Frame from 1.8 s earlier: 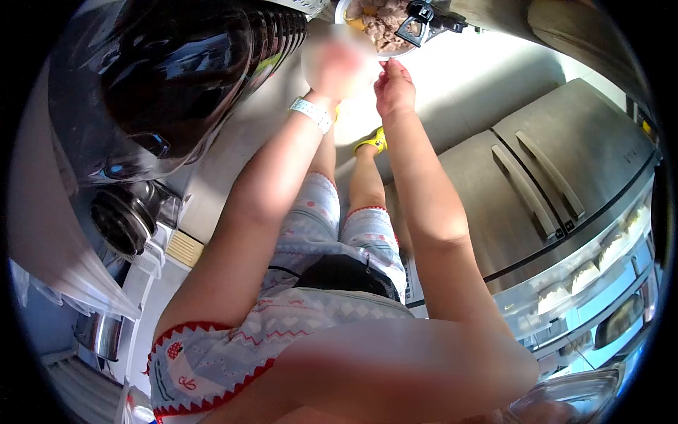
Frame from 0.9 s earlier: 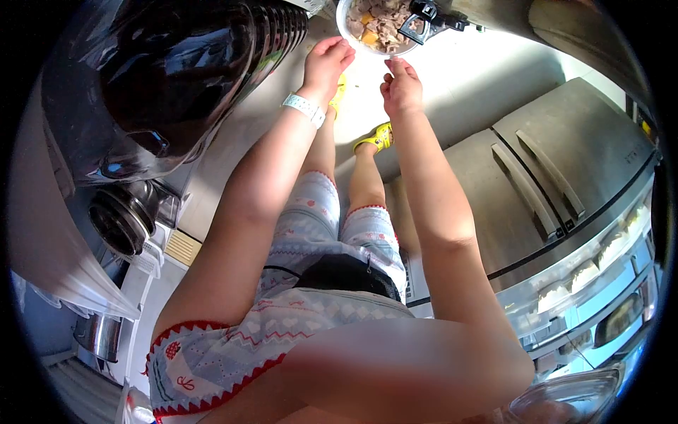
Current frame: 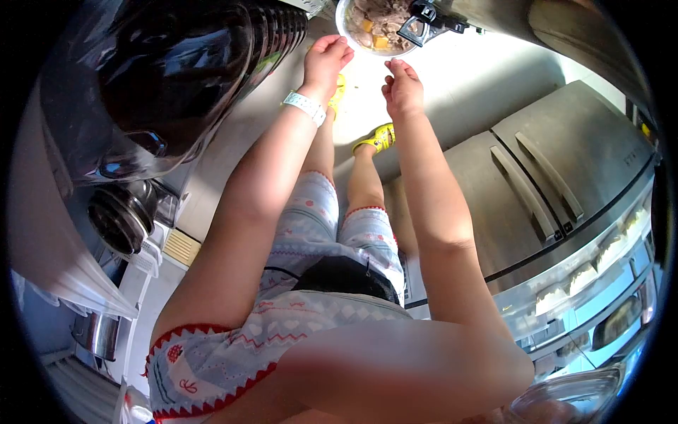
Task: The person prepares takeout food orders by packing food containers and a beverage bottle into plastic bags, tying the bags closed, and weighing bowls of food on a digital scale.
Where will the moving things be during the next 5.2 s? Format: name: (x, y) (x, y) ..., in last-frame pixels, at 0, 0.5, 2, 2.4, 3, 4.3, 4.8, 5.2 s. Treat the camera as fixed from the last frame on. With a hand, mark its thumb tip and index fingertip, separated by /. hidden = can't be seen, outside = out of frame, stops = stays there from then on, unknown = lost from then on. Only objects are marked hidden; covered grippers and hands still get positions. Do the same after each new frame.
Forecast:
white bowl of meat soup: (380, 23) (382, 21) (388, 22) (394, 25) (460, 96) (506, 381) (523, 389) (523, 389)
left hand: (343, 40)/(344, 39) (347, 44)/(348, 42) (345, 28)/(344, 24) (352, 26)/(351, 22) (402, 80)/(399, 71) (519, 376)/(521, 370) (482, 402)/(483, 402) outside
right hand: (394, 59)/(393, 62) (403, 57)/(404, 60) (449, 46)/(441, 43) (433, 34)/(434, 33) (476, 118)/(474, 114) (493, 381)/(495, 379) (448, 411)/(450, 409) (376, 404)/(378, 403)

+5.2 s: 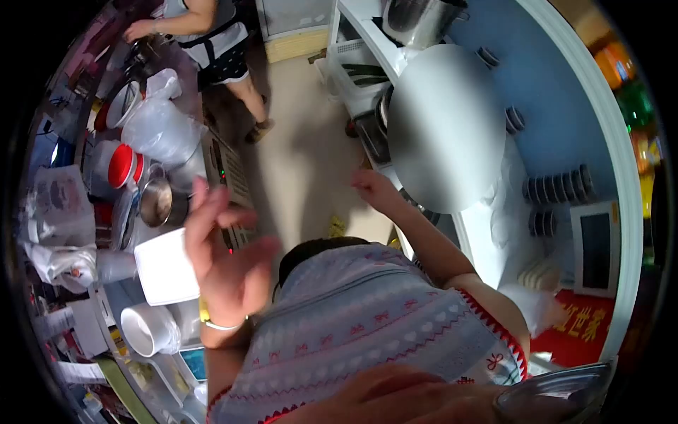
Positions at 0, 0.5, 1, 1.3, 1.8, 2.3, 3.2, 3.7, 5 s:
clear round plastic lid: hidden hidden hidden hidden hidden outside (345, 382) outside (257, 409)
left hand: (266, 239)/(251, 217) outside outside outside outside outside (378, 382)/(376, 388) outside (283, 416)/(281, 413)
right hand: (363, 193)/(354, 185) (393, 114)/(390, 109) (376, 93)/(374, 96) (380, 103)/(377, 108) (384, 101)/(383, 104) (392, 104)/(390, 106) (314, 380)/(313, 387) (242, 419)/(239, 421) (261, 400)/(260, 394)

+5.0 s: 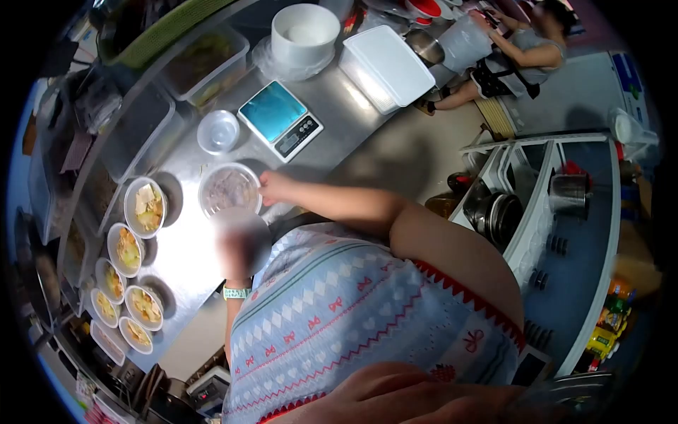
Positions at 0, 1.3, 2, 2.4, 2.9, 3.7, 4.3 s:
white bowl of meat soup: (230, 193) (232, 210) (236, 197) (237, 192) (239, 190) (276, 159) (319, 132)
clear round plastic lid: (230, 192) (238, 199) (241, 189) (241, 186) (242, 185) (277, 157) (319, 131)
left hand: (236, 228)/(234, 223) (241, 236)/(202, 212) (243, 233)/(200, 216) (242, 228)/(201, 217) (248, 226)/(203, 216) (277, 191)/(237, 171) (317, 142)/(307, 106)
right hand: (255, 191)/(257, 187) (227, 219)/(208, 196) (260, 194)/(245, 177) (260, 196)/(255, 169) (258, 180)/(253, 175) (292, 187)/(290, 189) (345, 126)/(358, 106)

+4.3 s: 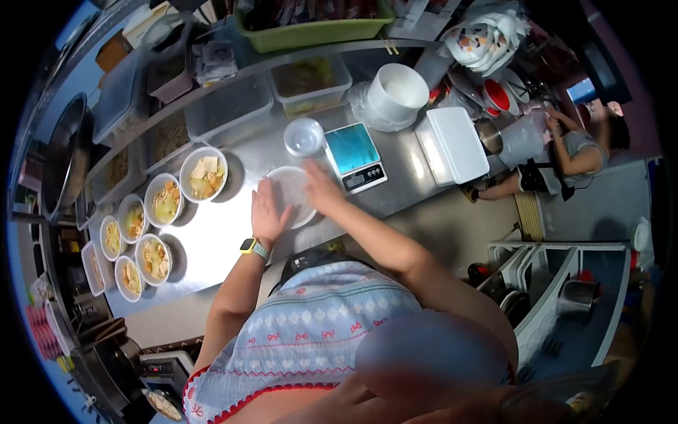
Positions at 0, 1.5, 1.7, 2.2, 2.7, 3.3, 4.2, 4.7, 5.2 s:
white bowl of meat soup: (289, 197) (174, 196) stops
clear round plastic lid: (289, 196) (186, 192) stops
white printed plastic bag: hidden hidden hidden hidden hidden hidden (508, 255) (129, 339) (92, 291)
left hand: (288, 210)/(267, 185) (450, 127)/(431, 105) (494, 144)/(492, 126) (434, 160)/(431, 154) (448, 158)/(446, 153) (497, 157)/(493, 153) (295, 327)/(277, 297) (140, 342)/(145, 334) (103, 297)/(104, 298)
right hand: (305, 187)/(309, 165) (458, 144)/(445, 111) (467, 91)/(482, 74) (506, 60)/(512, 50) (539, 51)/(538, 45) (526, 38)/(522, 34) (509, 286)/(523, 260) (123, 329)/(121, 317) (99, 303)/(99, 295)

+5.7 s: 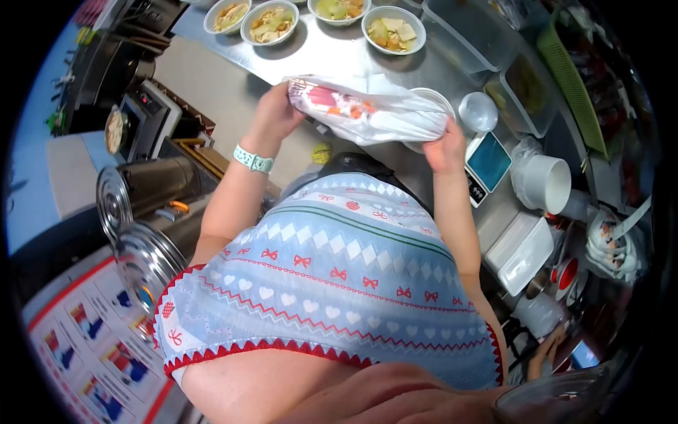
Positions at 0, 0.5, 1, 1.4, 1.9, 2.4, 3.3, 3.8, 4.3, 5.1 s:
white bowl of meat soup: (438, 106) (438, 106) (438, 106) (438, 106) (438, 106) (438, 106) (424, 94) (346, 52) (351, 50) (350, 25)
clear round plastic lid: (438, 104) (438, 104) (438, 104) (438, 104) (438, 104) (438, 104) (425, 98) (348, 53) (352, 51) (351, 23)
white printed plastic bag: (366, 109) (343, 50) (346, 65) (355, 70) (350, 62) (357, 55) (324, 64) (324, 64) (324, 64) (350, 30)
left hand: (293, 81)/(309, 76) (340, 30)/(342, 28) (332, 57)/(339, 54) (335, 51)/(343, 39) (335, 64)/(348, 56) (338, 66)/(351, 54) (395, 54)/(395, 55) (313, 31)/(315, 34) (318, 30)/(321, 22) outside
right hand: (446, 112)/(433, 103) (335, 72)/(327, 60) (354, 70)/(362, 61) (350, 89)/(355, 67) (355, 82)/(361, 58) (366, 60)/(367, 50) (446, 104)/(444, 102) (367, 52)/(366, 54) (376, 58)/(377, 60) (432, 53)/(432, 52)

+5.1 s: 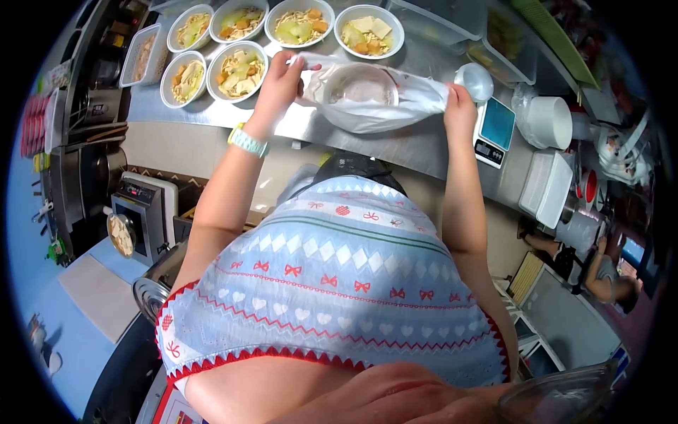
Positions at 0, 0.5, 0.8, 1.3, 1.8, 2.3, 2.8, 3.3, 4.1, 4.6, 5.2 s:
white printed plastic bag: (371, 103) (349, 110) stops
rectangular box of rice: hidden hidden hidden hidden hidden hidden hidden (596, 222) (581, 242) (579, 249) (579, 252)
small cup of dark sauce: hidden hidden hidden hidden hidden hidden hidden hidden (575, 309) (551, 321) (578, 262)
left hand: (301, 60)/(302, 59) (617, 242)/(634, 247) (584, 306)/(593, 312) (552, 310)/(550, 308) (564, 286)/(563, 287) (581, 261)/(580, 261) (592, 261)/(591, 257) (596, 220)/(593, 214) (586, 240)/(581, 238) (583, 248)/(579, 245) (578, 254)/(577, 248)
right hand: (452, 89)/(449, 84) (553, 209)/(554, 204) (542, 290)/(543, 288) (515, 363)/(516, 365) (525, 356)/(521, 360) (569, 289)/(566, 288) (585, 265)/(584, 256) (597, 229)/(603, 219) (576, 261)/(576, 259) (548, 326)/(546, 324) (571, 262)/(570, 259)

